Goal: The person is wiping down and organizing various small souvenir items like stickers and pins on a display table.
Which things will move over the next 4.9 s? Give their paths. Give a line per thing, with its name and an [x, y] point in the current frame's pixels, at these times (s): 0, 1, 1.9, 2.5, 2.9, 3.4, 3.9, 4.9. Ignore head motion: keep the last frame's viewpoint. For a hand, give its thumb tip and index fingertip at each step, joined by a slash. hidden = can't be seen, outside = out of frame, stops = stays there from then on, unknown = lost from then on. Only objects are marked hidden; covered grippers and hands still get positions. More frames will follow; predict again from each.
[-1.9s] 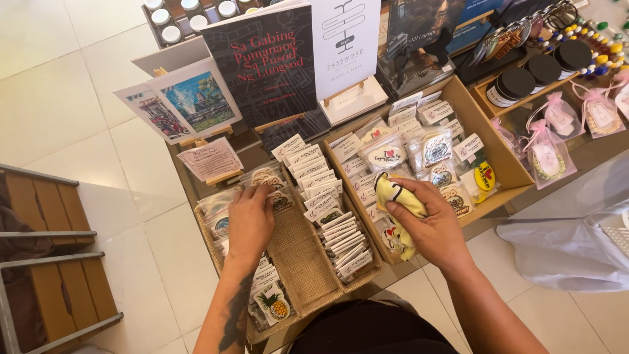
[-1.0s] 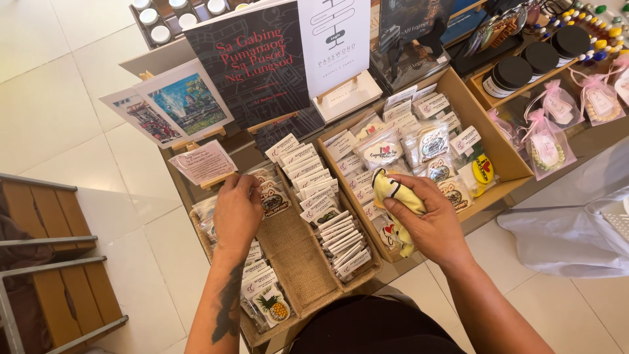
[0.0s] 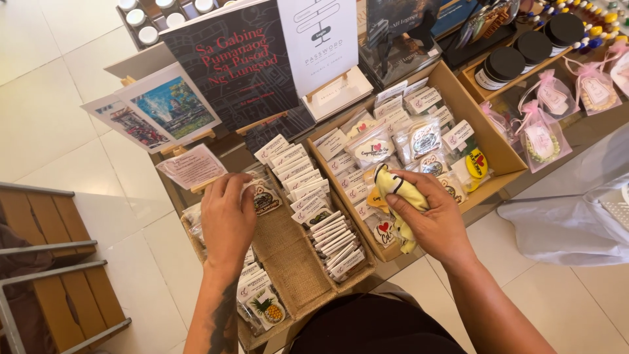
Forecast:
yellow cloth with dark trim: [400, 197] [464, 179] [463, 176] [433, 164] [432, 185] [422, 180] [372, 191] [382, 189]
bagged round dark souvenir magnet: [431, 166] [431, 166] [424, 150] [403, 161] [389, 170] [360, 193] [354, 200] [352, 207]
left hand: [249, 186]/[247, 178] [416, 170]/[410, 161] [421, 147]/[413, 143] [401, 151]/[396, 153] [371, 160]/[369, 154] [319, 149]/[386, 145] [321, 153]/[382, 147] [320, 163]/[374, 161]
right hand: [389, 199]/[391, 175] [461, 168]/[467, 154] [460, 166]/[467, 151] [425, 175]/[434, 147] [435, 169]/[434, 150] [414, 188]/[415, 157] [377, 223]/[353, 203] [371, 218]/[363, 201]

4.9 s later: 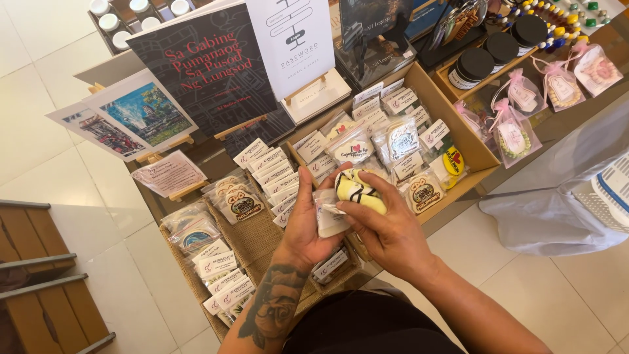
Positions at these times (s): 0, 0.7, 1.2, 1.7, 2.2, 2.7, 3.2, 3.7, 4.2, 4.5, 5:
yellow cloth with dark trim: [360, 194] [357, 199] [370, 187] [368, 186] [368, 192] [371, 192] [388, 187] [446, 169] stops
bagged round dark souvenir magnet: [331, 212] [330, 209] [327, 207] [249, 199] [251, 206] [253, 209] [256, 209] [244, 213] stops
left hand: [298, 169]/[352, 165] [294, 176]/[335, 165] [318, 206]/[318, 191] [240, 202]/[237, 185] [250, 212]/[254, 204] [248, 209]/[246, 196] [253, 204]/[243, 187] [364, 179]/[362, 169] [392, 172]/[396, 160] stops
right hand: [349, 223]/[341, 207] [336, 237]/[338, 208] [365, 200]/[368, 175] [363, 199]/[365, 175] [360, 207]/[363, 182] [363, 207]/[367, 181] [379, 196]/[386, 173] [440, 164]/[451, 147] stops

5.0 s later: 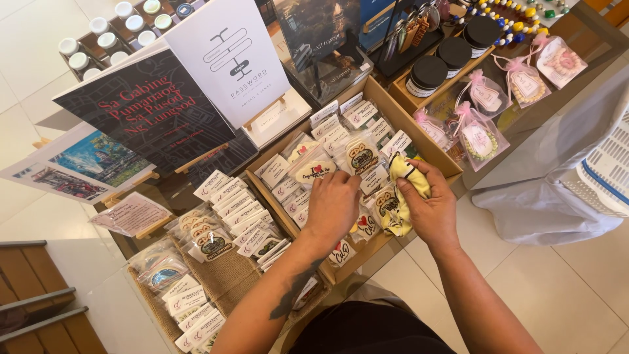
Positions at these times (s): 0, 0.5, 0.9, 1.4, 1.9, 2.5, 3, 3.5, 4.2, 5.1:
yellow cloth with dark trim: [406, 187] [408, 186] [415, 185] [362, 186] [324, 197] [317, 222] [326, 219] [332, 216] [401, 186] [386, 186]
bagged wooden CDO Philippines magnet: [386, 203] [386, 203] [390, 195] [343, 188] [306, 214] [208, 256] [221, 254] [222, 254] [215, 253] [215, 253]
bagged wooden CDO Philippines magnet: hidden hidden hidden hidden hidden [381, 212] [381, 212] [381, 212] [381, 212] [365, 165]
left hand: [355, 193]/[357, 183] [372, 206]/[373, 198] [387, 205]/[384, 197] [351, 190]/[348, 170] [304, 210]/[298, 190] [202, 257]/[197, 241] [211, 255]/[216, 239] [209, 253]/[214, 239] [320, 207]/[322, 192] [358, 174]/[357, 164]
right hand: [400, 182]/[407, 163] [403, 179]/[411, 162] [410, 177]/[419, 160] [359, 201]/[359, 177] [326, 215]/[321, 192] [305, 223]/[308, 199] [316, 222]/[318, 197] [321, 218]/[324, 194] [394, 179]/[402, 161] [379, 185]/[384, 166]

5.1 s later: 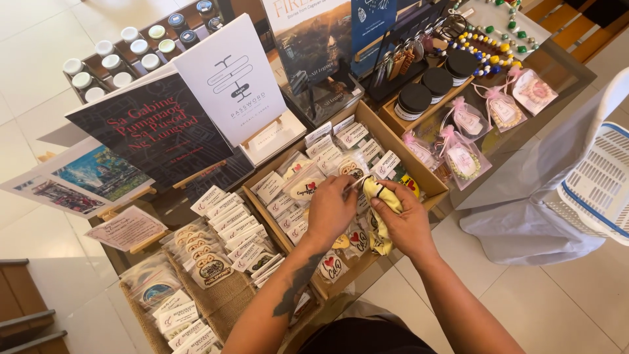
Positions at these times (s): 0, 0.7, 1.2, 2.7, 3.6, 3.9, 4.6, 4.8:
yellow cloth with dark trim: [380, 204] [322, 221] [304, 220] [311, 231] [316, 233] [317, 232] [378, 208] [405, 208]
bagged wooden CDO Philippines magnet: [360, 184] [312, 205] [272, 245] [217, 281] [218, 282] [213, 284] stops
left hand: [353, 192]/[352, 183] [307, 205]/[306, 200] [262, 242]/[265, 236] [210, 279]/[213, 270] [212, 285]/[205, 268] [209, 283]/[204, 268] [279, 245]/[276, 233] [330, 232]/[331, 221]
right hand: [373, 203]/[377, 185] [319, 234]/[318, 211] [301, 234]/[296, 213] [304, 239]/[304, 217] [307, 239]/[308, 217] [309, 239]/[310, 215] [371, 206]/[378, 185] [403, 194]/[412, 177]

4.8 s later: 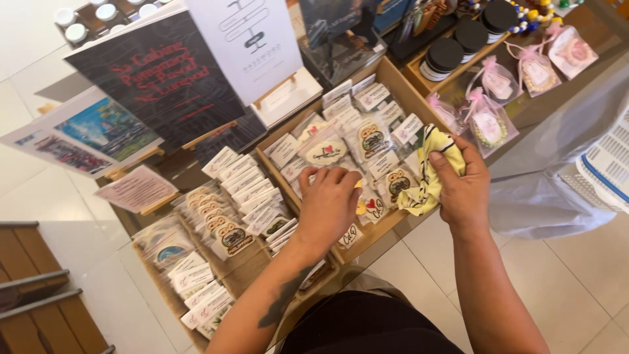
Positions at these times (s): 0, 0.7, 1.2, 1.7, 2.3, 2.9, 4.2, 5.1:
yellow cloth with dark trim: [434, 169] [427, 169] [375, 172] [345, 186] [345, 184] [348, 183] [396, 167] [424, 161]
bagged wooden CDO Philippines magnet: [398, 186] [398, 186] [354, 169] [317, 183] [213, 240] [243, 246] hidden [242, 245]
left hand: [356, 190]/[358, 179] [391, 186]/[388, 179] [353, 162]/[351, 163] [308, 176]/[307, 175] [202, 237]/[203, 222] [236, 246]/[239, 229] [286, 234]/[284, 217] [384, 176]/[381, 166]
right hand: [433, 154]/[444, 136] [427, 156]/[432, 139] [367, 187]/[371, 162] [342, 201]/[338, 178] [335, 189]/[338, 165] [337, 190]/[342, 165] [388, 164]/[397, 140] [419, 153]/[425, 137]

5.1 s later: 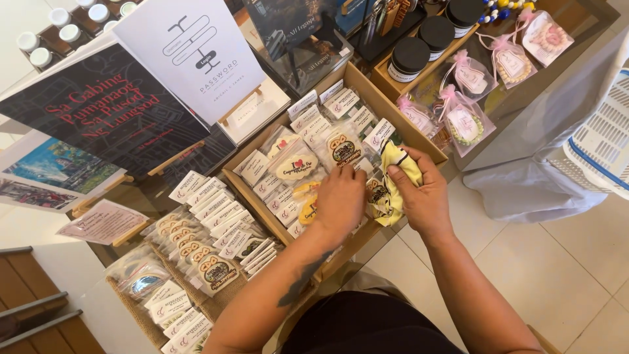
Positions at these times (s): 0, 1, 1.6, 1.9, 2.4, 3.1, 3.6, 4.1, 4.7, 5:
yellow cloth with dark trim: [398, 177] [353, 190] [332, 196] [333, 211] [269, 265] [268, 268] [304, 250] [314, 241] [317, 238] [363, 201]
bagged wooden CDO Philippines magnet: [377, 194] [331, 188] [267, 215] [184, 274] [230, 285] [233, 284] [235, 282] [236, 281] [233, 280] [212, 295]
left hand: [361, 192]/[358, 182] [334, 185]/[333, 178] [244, 217]/[244, 207] [165, 278]/[165, 271] [219, 290]/[216, 283] [222, 286]/[214, 268] [230, 291]/[220, 267] [236, 294]/[224, 264] [236, 291]/[222, 258] [202, 276]/[179, 251]
right hand: [392, 169]/[398, 151] [346, 201]/[346, 178] [324, 207]/[324, 183] [321, 209]/[324, 184] [259, 271]/[254, 242] [259, 280]/[255, 251] [295, 247]/[291, 222] [304, 237]/[301, 211] [307, 233]/[305, 207] [358, 192]/[363, 169]

